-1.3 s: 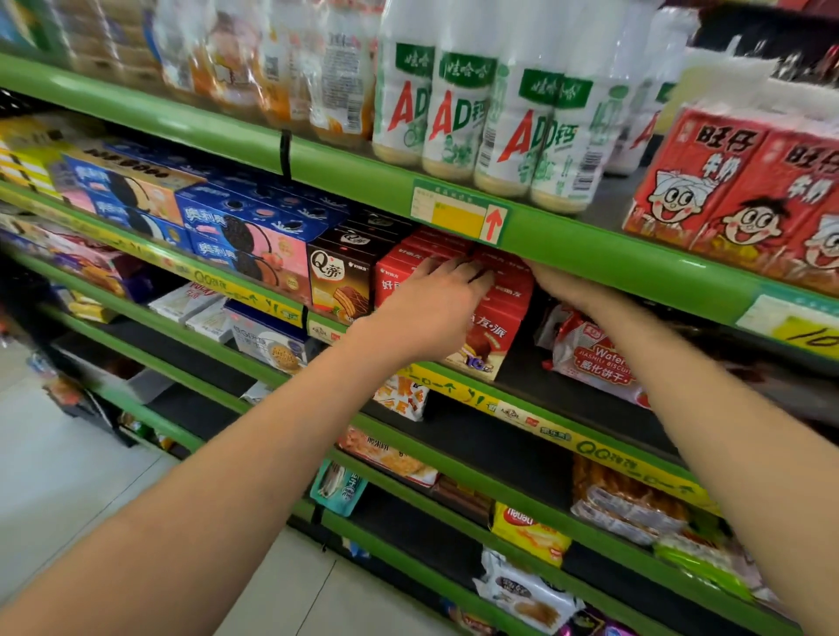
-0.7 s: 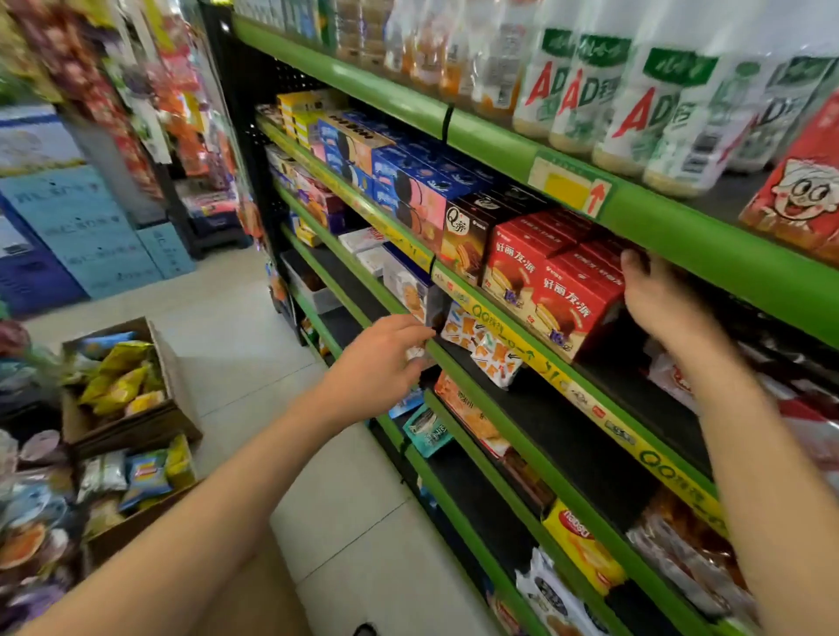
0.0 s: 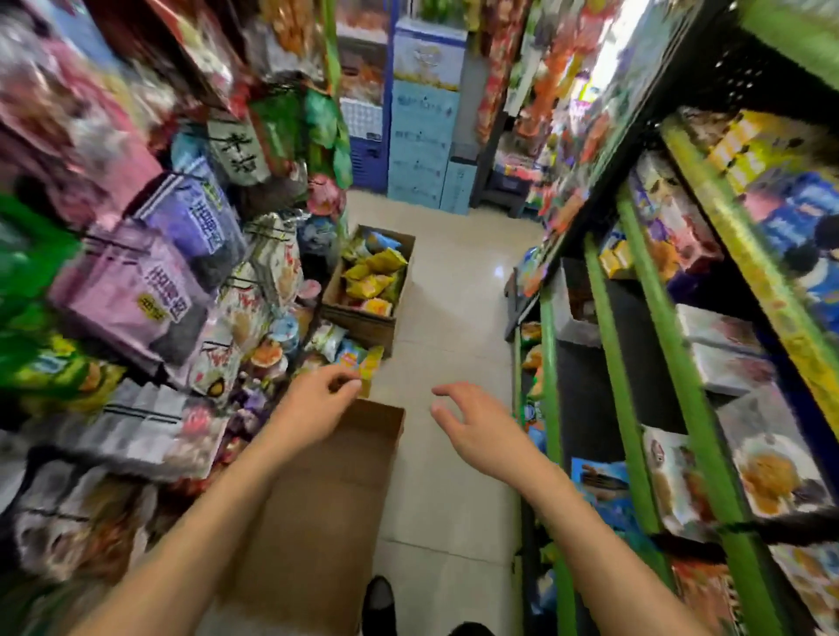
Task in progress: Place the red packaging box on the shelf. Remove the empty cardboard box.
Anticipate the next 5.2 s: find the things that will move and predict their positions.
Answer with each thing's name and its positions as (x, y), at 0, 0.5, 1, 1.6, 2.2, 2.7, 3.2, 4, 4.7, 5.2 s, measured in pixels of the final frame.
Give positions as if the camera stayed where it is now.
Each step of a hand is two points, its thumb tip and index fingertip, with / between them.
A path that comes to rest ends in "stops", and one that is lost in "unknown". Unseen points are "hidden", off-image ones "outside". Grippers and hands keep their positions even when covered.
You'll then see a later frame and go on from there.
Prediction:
empty brown cardboard box: (315, 525) (315, 525) (315, 525) (328, 490) (338, 495) (373, 392) (442, 272) (467, 169) (456, 184) (449, 221)
left hand: (356, 384)/(360, 382) (212, 417)/(217, 418) (264, 518)/(265, 516) (278, 624)/(276, 632) outside (269, 509)/(275, 508) (342, 259)/(340, 269) (397, 118)/(391, 128) (409, 134)/(404, 143) (405, 180)/(401, 188)
right hand: (434, 407)/(434, 391) (286, 368)/(288, 369) (317, 402)/(318, 403) (356, 409)/(360, 398) (380, 378)/(379, 380) (450, 286)/(459, 293) (536, 202)/(538, 212) (549, 137)/(549, 145) (520, 161)/(518, 164) (499, 205)/(502, 211)

